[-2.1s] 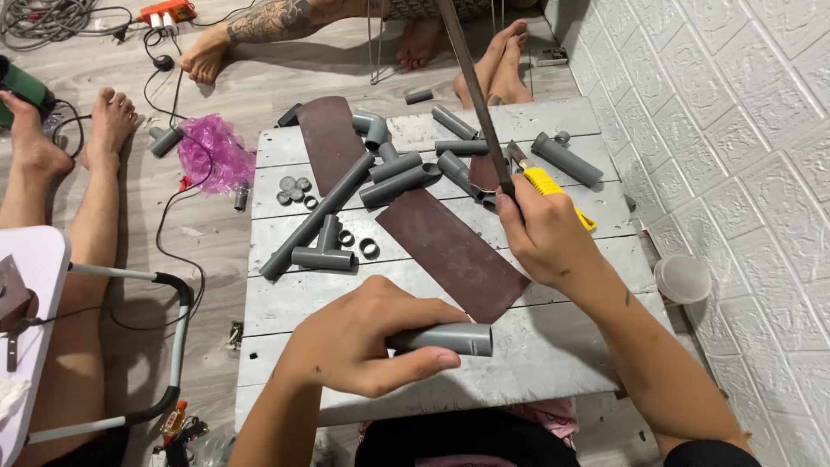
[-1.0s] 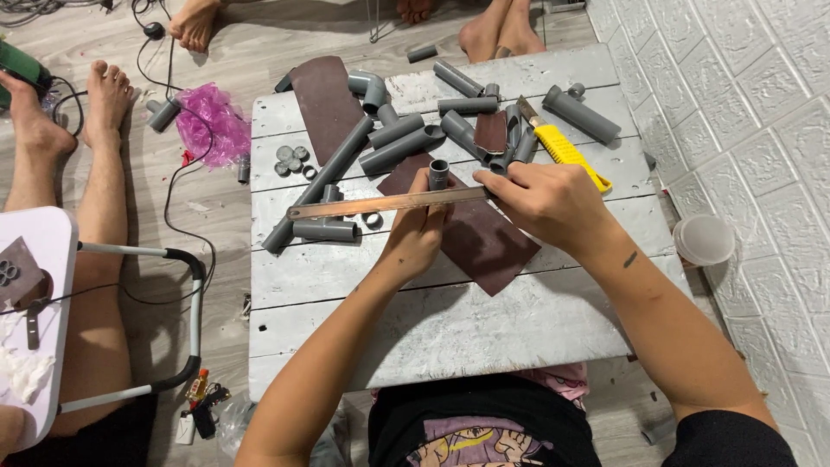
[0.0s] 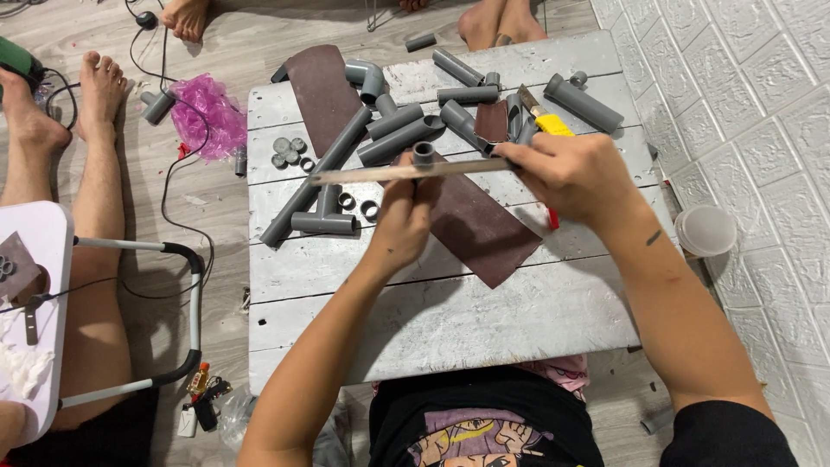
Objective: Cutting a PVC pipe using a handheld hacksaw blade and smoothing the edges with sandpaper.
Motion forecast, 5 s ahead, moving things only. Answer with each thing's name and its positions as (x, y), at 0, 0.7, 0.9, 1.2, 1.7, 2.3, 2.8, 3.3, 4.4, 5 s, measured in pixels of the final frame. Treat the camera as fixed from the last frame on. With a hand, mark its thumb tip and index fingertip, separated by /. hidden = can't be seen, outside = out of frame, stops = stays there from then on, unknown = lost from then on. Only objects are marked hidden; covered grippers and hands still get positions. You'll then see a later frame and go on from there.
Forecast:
short gray PVC pipe: (421, 175) (407, 163) (403, 159) (399, 156) (389, 151) (412, 158) (388, 148) (401, 150) (413, 157) (421, 159)
hacksaw blade: (418, 171) (440, 155) (442, 150) (445, 148) (461, 140) (434, 152) (450, 140) (438, 145) (409, 153) (430, 154)
left hand: (441, 178)/(447, 189) (418, 172)/(429, 184) (418, 160)/(424, 201) (410, 157)/(418, 188) (398, 155)/(412, 162) (419, 168)/(429, 183) (395, 159)/(410, 162) (416, 162)/(423, 163) (421, 165)/(437, 167) (431, 164)/(442, 169)
right hand: (512, 155)/(505, 151) (533, 139)/(528, 135) (533, 139)/(526, 134) (537, 135)/(530, 133) (548, 127)/(543, 128) (524, 143)/(518, 140) (537, 128)/(536, 131) (526, 130)/(522, 131) (512, 144)/(503, 142) (526, 135)/(518, 137)

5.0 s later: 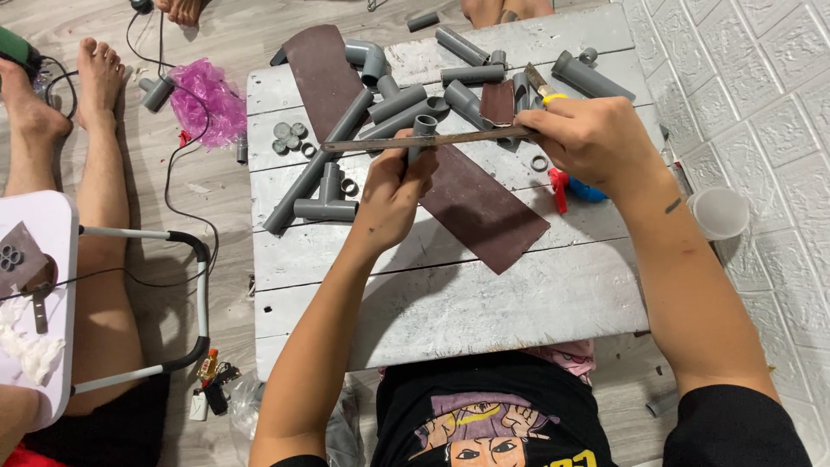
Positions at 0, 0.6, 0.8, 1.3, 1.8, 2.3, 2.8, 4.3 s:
short gray PVC pipe: (420, 145) (356, 119) (406, 132) (434, 156) (431, 152) (387, 133) (384, 130) (385, 139)
hacksaw blade: (431, 140) (488, 80) (447, 114) (390, 157) (397, 152) (464, 121) (457, 118) (451, 119)
left hand: (431, 150)/(442, 155) (369, 126)/(384, 126) (411, 146)/(425, 145) (439, 161)/(455, 167) (439, 159)/(456, 165) (394, 141)/(411, 141) (389, 134)/(405, 137) (395, 138)/(405, 145)
right hand: (530, 118)/(521, 120) (577, 92)/(563, 79) (529, 119)/(514, 113) (498, 146)/(489, 140) (502, 145)/(491, 136) (559, 108)/(550, 105) (549, 107)/(541, 104) (547, 102)/(534, 100)

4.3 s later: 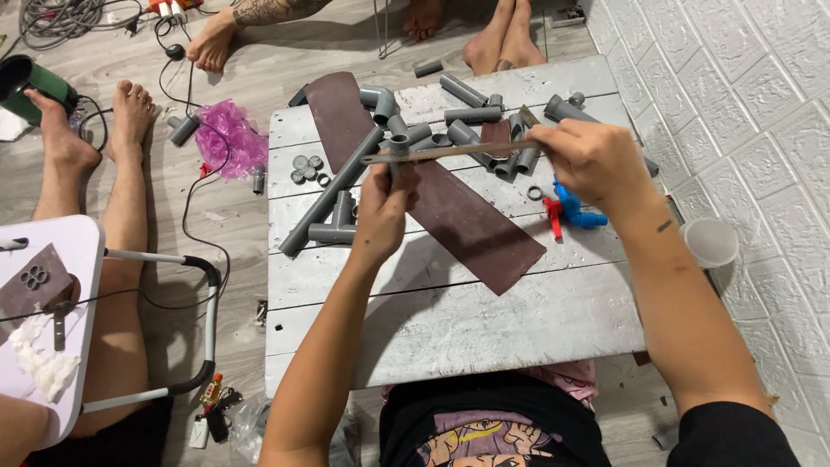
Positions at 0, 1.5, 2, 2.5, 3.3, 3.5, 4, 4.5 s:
short gray PVC pipe: (397, 165) (436, 173) (429, 175) (403, 162) (389, 159) (425, 170) (424, 174) (398, 161)
hacksaw blade: (456, 150) (414, 171) (413, 172) (429, 157) (441, 150) (419, 168) (408, 183) (427, 110)
left hand: (406, 165)/(415, 171) (444, 190)/(453, 188) (443, 199)/(445, 180) (417, 170)/(427, 183) (400, 179)/(408, 178) (436, 185)/(442, 192) (434, 175)/(443, 191) (405, 166)/(420, 168)
right hand: (543, 137)/(531, 136) (511, 157)/(490, 155) (502, 165)/(485, 159) (515, 159)/(503, 152) (533, 144)/(521, 139) (510, 162)/(493, 157) (501, 164)/(486, 162) (508, 167)/(496, 155)

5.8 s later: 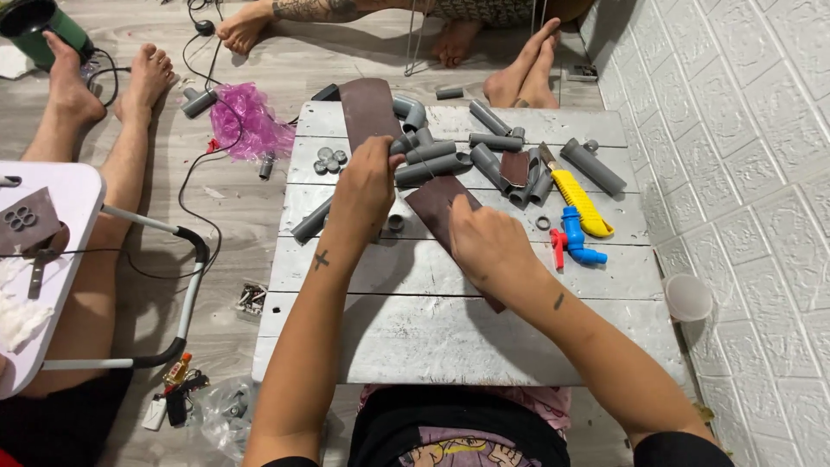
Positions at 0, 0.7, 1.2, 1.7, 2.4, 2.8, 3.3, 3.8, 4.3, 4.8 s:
short gray PVC pipe: (393, 148) (390, 146) (372, 137) (374, 137) (376, 136) (386, 141) (388, 143) (389, 140) (389, 138) (397, 144)
left hand: (404, 153)/(393, 144) (400, 151)/(389, 143) (381, 140)/(373, 137) (381, 142)/(372, 136) (384, 140)/(375, 135) (394, 146)/(384, 135) (397, 149)/(386, 139) (399, 145)/(386, 135) (396, 141)/(385, 132) (404, 148)/(390, 138)

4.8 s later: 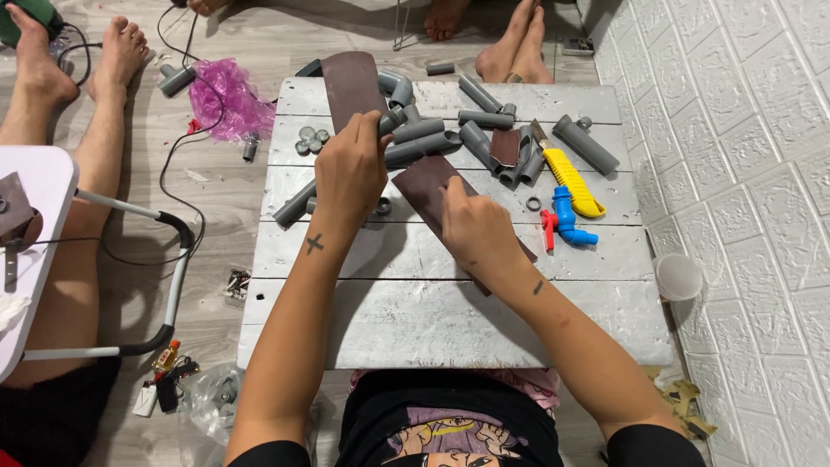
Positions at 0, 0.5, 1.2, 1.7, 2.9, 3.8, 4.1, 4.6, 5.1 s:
short gray PVC pipe: (384, 126) (456, 278) (463, 305) (466, 325) (415, 150) (410, 150) (399, 143) (371, 125) (399, 139)
hacksaw blade: (415, 143) (493, 52) (470, 65) (465, 83) (434, 101) (419, 121) (410, 127) (393, 148) (412, 123)
left hand: (391, 130)/(376, 119) (458, 283)/(464, 252) (481, 307)/(475, 277) (490, 329)/(484, 296) (409, 155)/(406, 141) (415, 157)/(409, 142) (404, 146)/(398, 133) (374, 132)/(367, 119) (404, 144)/(398, 128)
right hand: (444, 194)/(454, 197) (511, 154)/(514, 155) (498, 167)/(501, 177) (496, 170)/(504, 186) (452, 201)/(457, 207) (439, 210)/(444, 220) (436, 217)/(439, 224) (424, 225)/(431, 232) (438, 204)/(444, 221)

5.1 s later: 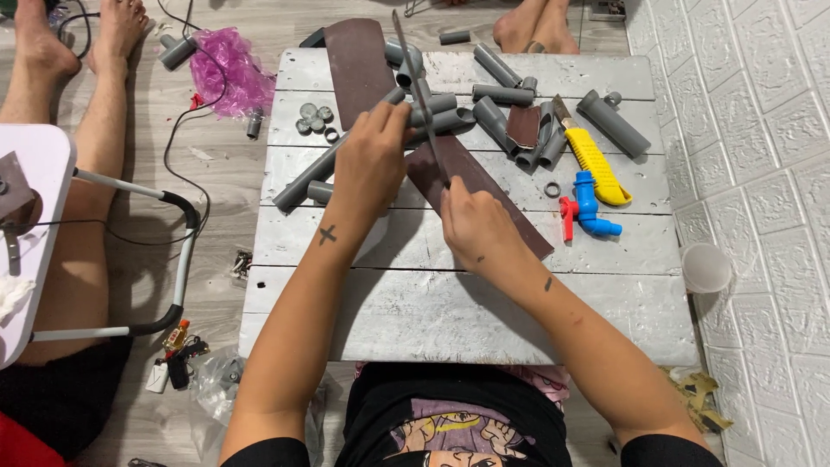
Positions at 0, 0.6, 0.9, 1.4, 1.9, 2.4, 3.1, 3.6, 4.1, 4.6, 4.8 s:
short gray PVC pipe: (407, 119) (394, 113) (351, 94) (435, 139) (362, 92) (410, 112) (290, 61) (422, 131) (447, 145) (440, 138) (404, 112)
hacksaw blade: (421, 101) (413, 115) (388, 138) (443, 85) (397, 131) (425, 109) (393, 161) (449, 78) (460, 79) (451, 83) (424, 107)
left hand: (413, 126)/(406, 107) (398, 119)/(391, 101) (353, 102)/(345, 82) (437, 147)/(434, 124) (366, 100)/(356, 87) (410, 122)/(407, 103) (293, 71)/(292, 60) (426, 139)/(414, 119) (451, 148)/(448, 131) (446, 140)/(437, 123) (404, 114)/(397, 98)
right hand: (450, 192)/(455, 209) (441, 211)/(453, 220) (426, 230)/(439, 236) (462, 182)/(469, 191) (435, 221)/(449, 227) (450, 198)/(458, 208) (429, 233)/(439, 242) (471, 177)/(463, 207) (474, 169)/(474, 195) (464, 178)/(462, 193) (442, 203)/(446, 206)

